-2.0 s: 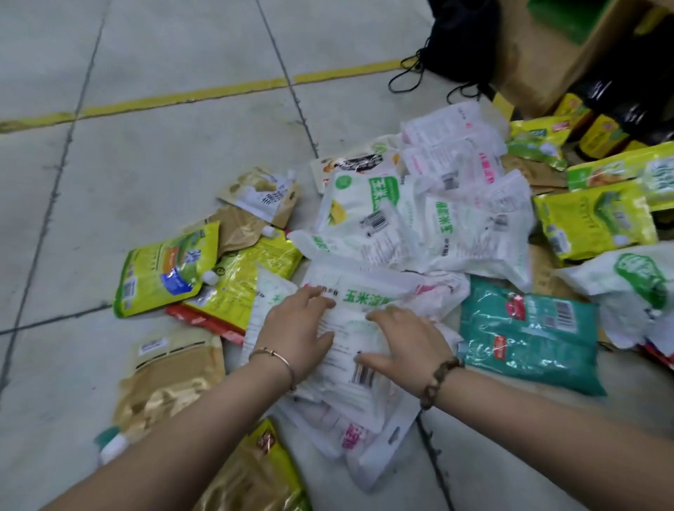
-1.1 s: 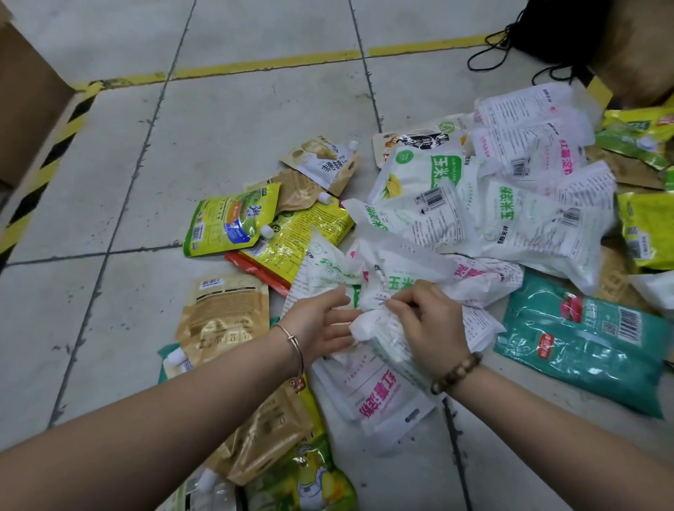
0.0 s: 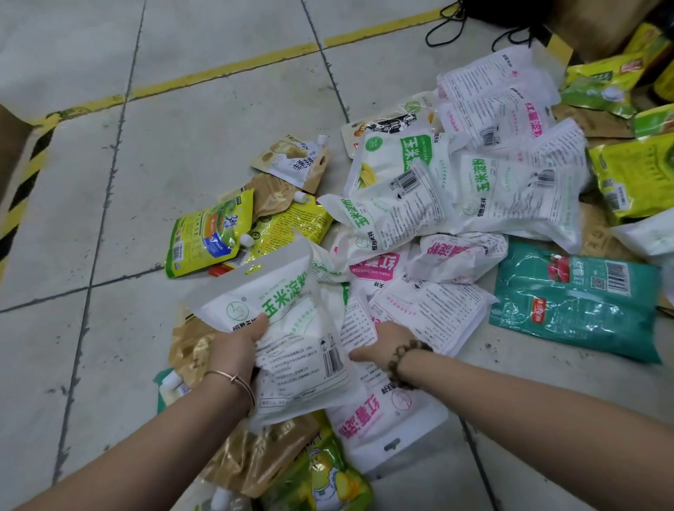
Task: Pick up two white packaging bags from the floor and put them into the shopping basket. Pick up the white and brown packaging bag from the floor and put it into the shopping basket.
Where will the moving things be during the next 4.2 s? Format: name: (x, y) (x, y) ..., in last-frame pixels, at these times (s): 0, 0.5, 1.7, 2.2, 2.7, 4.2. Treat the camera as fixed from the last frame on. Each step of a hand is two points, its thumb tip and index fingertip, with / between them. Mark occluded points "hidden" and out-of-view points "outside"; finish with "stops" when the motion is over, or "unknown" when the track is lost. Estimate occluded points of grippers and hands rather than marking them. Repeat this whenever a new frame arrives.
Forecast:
white starch bag with green lettering: (284, 335) (348, 322) hidden outside outside hidden
white starch bag with pink lettering: (377, 395) (440, 319) hidden outside outside outside
left hand: (272, 314)/(270, 317) (338, 299)/(335, 292) unknown
right hand: (345, 349)/(363, 342) (446, 317)/(448, 299) unknown

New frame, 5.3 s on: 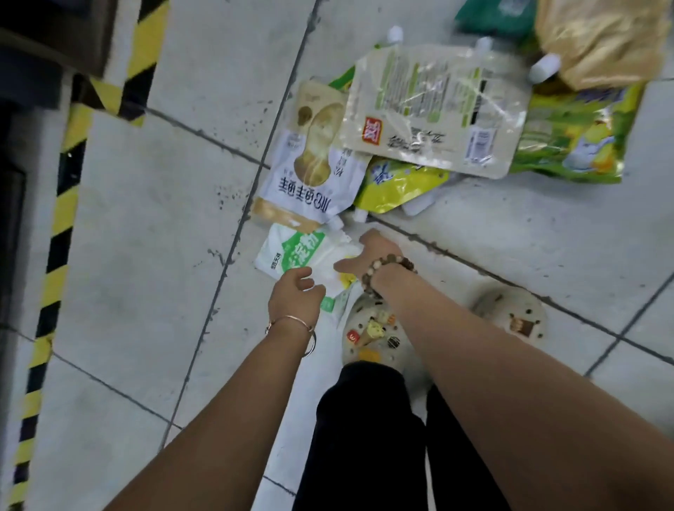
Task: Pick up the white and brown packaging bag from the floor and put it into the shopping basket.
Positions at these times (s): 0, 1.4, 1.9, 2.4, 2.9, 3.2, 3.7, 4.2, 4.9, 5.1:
white corn starch bag with green label: (309, 263) (278, 259) (284, 290) outside hidden hidden outside outside outside outside
gold and white mushroom seasoning pouch: (314, 158) (319, 161) (428, 320) outside hidden hidden outside outside stops
left hand: (319, 287)/(311, 271) (255, 254)/(253, 244) (265, 307)/(266, 264) outside unknown
right hand: (336, 262)/(364, 238) (323, 169)/(345, 175) (454, 300)/(475, 278) outside unknown

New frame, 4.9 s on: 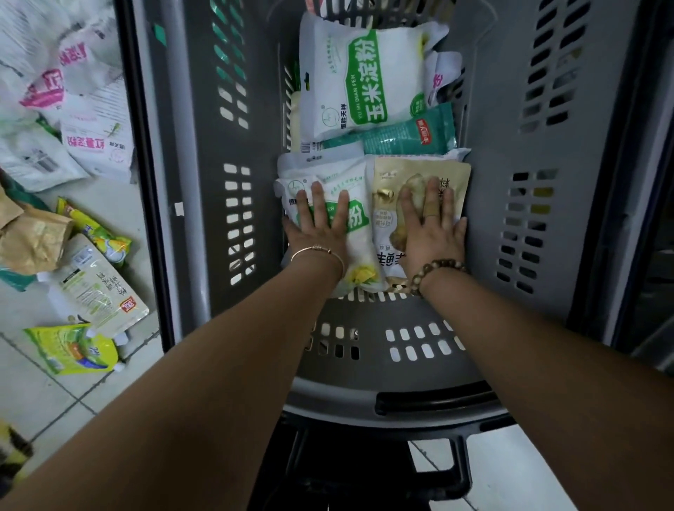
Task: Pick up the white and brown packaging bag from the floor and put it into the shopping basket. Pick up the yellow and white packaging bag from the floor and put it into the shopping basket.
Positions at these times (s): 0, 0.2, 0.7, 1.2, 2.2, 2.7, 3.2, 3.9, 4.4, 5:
yellow and green spouted pouch: (74, 349) (74, 349) (74, 349) (74, 349) (72, 345) (69, 345) (44, 378) outside (247, 100) (317, 110)
cream spouted seasoning pouch: (97, 290) (97, 290) (97, 290) (97, 290) (97, 289) (102, 292) (80, 320) (48, 298) (482, 118) (422, 130)
left hand: (335, 248)/(338, 185) (341, 254)/(353, 191) (141, 312)/(124, 276) outside (74, 337)/(85, 371) (72, 345)/(81, 349) (35, 383)/(38, 389) outside (204, 103)/outside (318, 157)/(312, 81)
right hand: (410, 242)/(408, 184) (395, 227)/(419, 157) (246, 245)/(251, 184) outside (106, 293)/(128, 286) (126, 303)/(127, 297) (116, 331)/(80, 312) (151, 373)/(26, 308) (533, 168)/(513, 62) (431, 167)/(452, 113)

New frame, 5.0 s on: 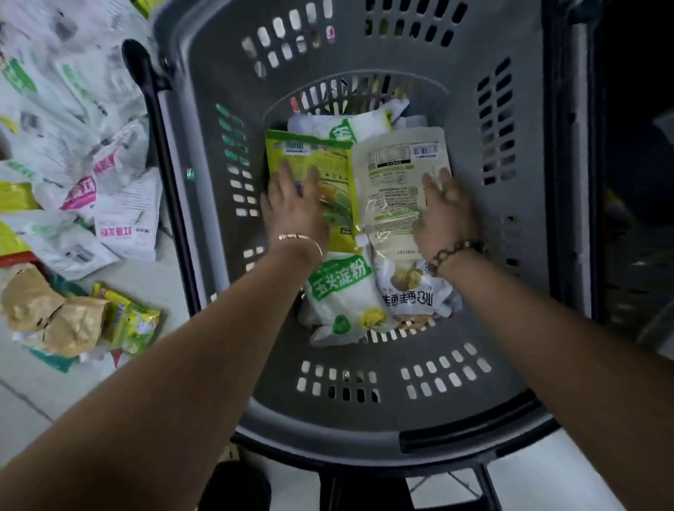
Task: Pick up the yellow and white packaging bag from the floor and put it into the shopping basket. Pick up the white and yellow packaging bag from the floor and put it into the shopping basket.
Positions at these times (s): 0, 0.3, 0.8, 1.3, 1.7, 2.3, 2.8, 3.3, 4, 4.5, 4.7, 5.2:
white mushroom pouch with red logo: (105, 361) (105, 361) (105, 361) (105, 361) (105, 361) (105, 361) (135, 382) (108, 398) (28, 411) outside outside (332, 291)
yellow chicken bouillon bag: (128, 319) (128, 319) (128, 319) (128, 319) (128, 319) (128, 319) (133, 326) (129, 331) (90, 345) (57, 314) (163, 263) (430, 276)
left hand: (319, 224)/(306, 166) (329, 240)/(328, 196) (331, 236)/(321, 191) (47, 400)/(30, 346) outside (124, 394)/(102, 392) (142, 382)/(117, 390) (109, 394)/(99, 408) (15, 418)/(15, 417) outside outside (304, 309)/(287, 245)
right hand: (417, 218)/(426, 171) (381, 240)/(382, 200) (372, 236)/(378, 193) (99, 348)/(111, 275) (13, 395)/(16, 351) (134, 344)/(140, 323) (126, 326)/(142, 304) (144, 334)/(147, 329) (107, 351)/(117, 340) (99, 326)/(103, 309) (208, 295)/(219, 267) (438, 289)/(461, 258)

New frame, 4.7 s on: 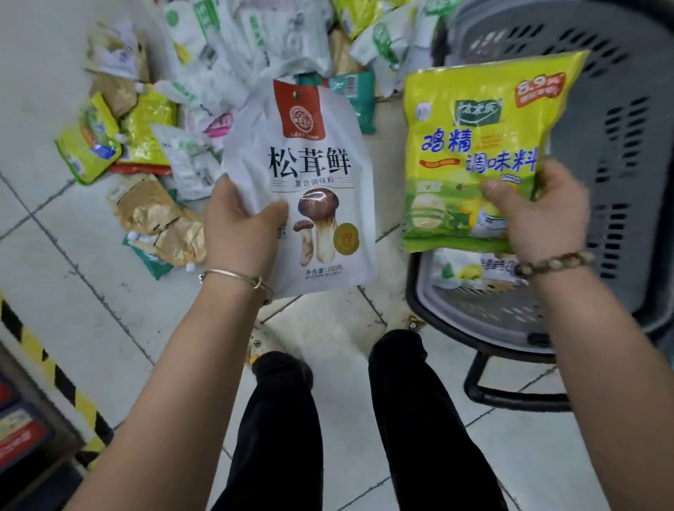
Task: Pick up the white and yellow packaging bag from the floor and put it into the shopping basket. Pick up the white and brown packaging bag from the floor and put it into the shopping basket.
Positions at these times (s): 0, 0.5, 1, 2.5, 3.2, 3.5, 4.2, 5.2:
white mushroom pouch with red logo: (302, 188) (507, 222) (463, 235) (458, 233) stops
yellow chicken bouillon bag: (484, 156) (559, 236) (532, 250) (527, 245) stops
gold and white mushroom seasoning pouch: (142, 204) (142, 204) (142, 204) (142, 204) (142, 204) (142, 204) (137, 202) (128, 236)
gold-backed spouted seasoning pouch: (177, 240) (177, 240) (177, 240) (177, 240) (177, 240) (177, 240) (177, 240) (192, 236)
left hand: (293, 199)/(275, 179) (488, 231)/(485, 184) (451, 254)/(453, 199) (437, 230)/(441, 195) (160, 264)/(154, 244) (174, 255)/(167, 244) (132, 236)/(130, 227) (126, 247)/(119, 249)
right hand: (496, 185)/(509, 169) (564, 245)/(581, 228) (542, 258)/(582, 227) (503, 225)/(539, 181) (228, 218)/(226, 186) (214, 227)/(213, 203) (167, 212)/(154, 205) (185, 226)/(204, 204)

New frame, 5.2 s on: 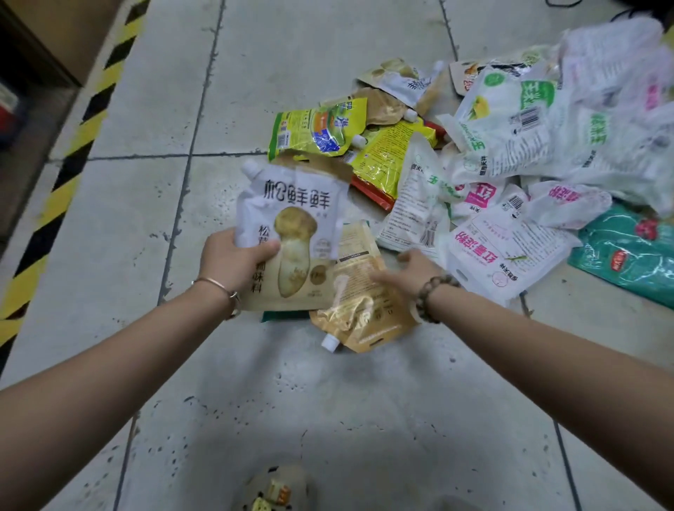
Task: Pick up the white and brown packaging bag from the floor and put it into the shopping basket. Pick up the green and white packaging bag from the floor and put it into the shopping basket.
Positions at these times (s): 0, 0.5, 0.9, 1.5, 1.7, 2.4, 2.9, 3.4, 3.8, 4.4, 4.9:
gold and white mushroom seasoning pouch: (292, 234) (279, 274) (359, 238) outside outside hidden hidden outside outside outside hidden
gold-backed spouted seasoning pouch: (363, 293) (362, 283) (484, 260) outside hidden hidden hidden outside outside outside hidden
left hand: (278, 246)/(269, 241) (264, 283)/(259, 276) (342, 243)/(338, 237) outside outside unknown
right hand: (362, 273)/(394, 263) (349, 272)/(376, 264) (487, 247)/(511, 244) outside unknown

